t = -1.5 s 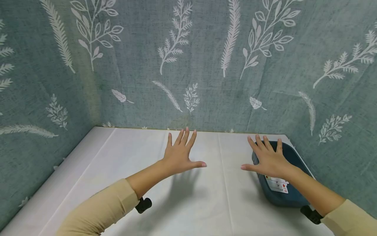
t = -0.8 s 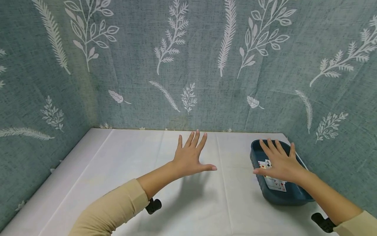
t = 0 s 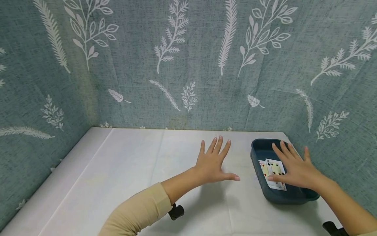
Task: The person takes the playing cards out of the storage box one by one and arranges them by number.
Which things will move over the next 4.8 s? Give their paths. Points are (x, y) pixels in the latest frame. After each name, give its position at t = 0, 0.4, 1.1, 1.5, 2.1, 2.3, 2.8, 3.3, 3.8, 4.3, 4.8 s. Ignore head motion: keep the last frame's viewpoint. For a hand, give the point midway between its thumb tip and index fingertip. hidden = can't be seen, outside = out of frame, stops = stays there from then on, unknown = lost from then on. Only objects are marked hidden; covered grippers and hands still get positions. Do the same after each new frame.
dark teal plastic storage box: (283, 172) (283, 172) (283, 172) (283, 172) (284, 171) (284, 172) (284, 171) (277, 170) (269, 169) (262, 168) (255, 168)
four of spades card: (276, 169) (276, 169) (276, 169) (276, 169) (275, 169) (276, 170) (275, 169) (270, 169) (263, 167) (257, 166) (250, 166)
four of diamonds card: (266, 170) (266, 170) (266, 170) (266, 170) (266, 171) (265, 171) (264, 170) (259, 169) (252, 168) (246, 167) (239, 167)
right hand: (265, 158) (278, 162) (297, 170) (305, 175) (303, 177) (302, 177) (301, 175) (296, 176) (288, 175) (279, 174) (271, 174)

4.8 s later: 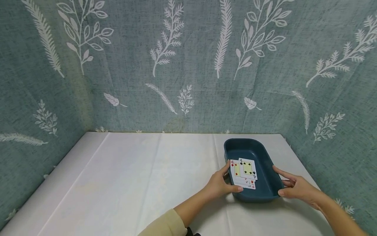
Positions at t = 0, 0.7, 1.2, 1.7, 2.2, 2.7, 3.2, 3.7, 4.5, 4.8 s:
dark teal plastic storage box: (252, 170) (240, 170) (231, 171) (227, 172) (221, 174) (218, 174) (213, 176) (210, 182) (213, 183) (213, 183)
four of spades card: (248, 168) (236, 168) (228, 169) (225, 170) (219, 172) (216, 172) (212, 174) (211, 180) (213, 181) (213, 181)
four of diamonds card: (237, 170) (226, 170) (218, 170) (213, 171) (208, 173) (205, 173) (201, 175) (199, 181) (201, 182) (201, 182)
left hand: (230, 173) (218, 173) (209, 174) (204, 174) (197, 176) (193, 177) (188, 179) (185, 185) (186, 186) (184, 177)
right hand: (269, 177) (255, 177) (247, 179) (243, 179) (236, 181) (233, 180) (228, 183) (226, 189) (230, 192) (230, 193)

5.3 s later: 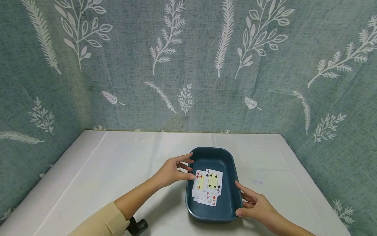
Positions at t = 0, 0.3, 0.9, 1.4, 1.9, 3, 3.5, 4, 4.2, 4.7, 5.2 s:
four of spades card: (213, 182) (213, 182) (213, 182) (213, 182) (215, 182) (218, 178) (218, 175) (211, 168) (207, 165) (190, 154) (180, 150)
left hand: (190, 164) (197, 162) (210, 171) (207, 172) (207, 175) (211, 172) (211, 167) (204, 160) (200, 158) (183, 147) (173, 143)

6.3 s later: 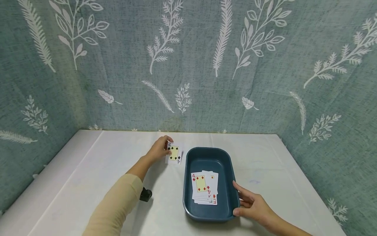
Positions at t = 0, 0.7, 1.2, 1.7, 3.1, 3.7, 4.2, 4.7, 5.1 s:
four of diamonds card: (200, 184) (200, 184) (200, 184) (200, 184) (200, 184) (200, 184) (201, 183) (204, 181) (204, 175)
left hand: (168, 147) (168, 146) (166, 146) (164, 146) (192, 152) (199, 170) (195, 178) (197, 174) (199, 169)

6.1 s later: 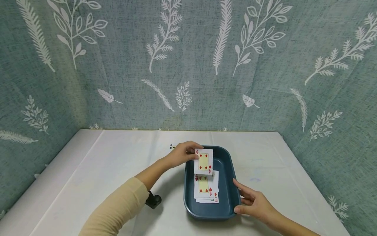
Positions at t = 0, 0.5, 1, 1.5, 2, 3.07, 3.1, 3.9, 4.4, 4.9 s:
four of diamonds card: (204, 161) (193, 151) (178, 145) (165, 145) (156, 146) (158, 147) stops
left hand: (196, 152) (184, 142) (169, 136) (157, 136) (148, 137) (152, 141) (152, 141) (153, 143) stops

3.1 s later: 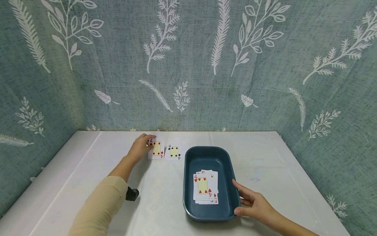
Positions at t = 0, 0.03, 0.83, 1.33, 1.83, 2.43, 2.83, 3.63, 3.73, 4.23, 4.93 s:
left hand: (150, 142) (151, 142) (151, 144) (152, 144) (151, 145) (152, 145) (156, 142) (184, 147) (188, 149) (202, 162) (204, 179)

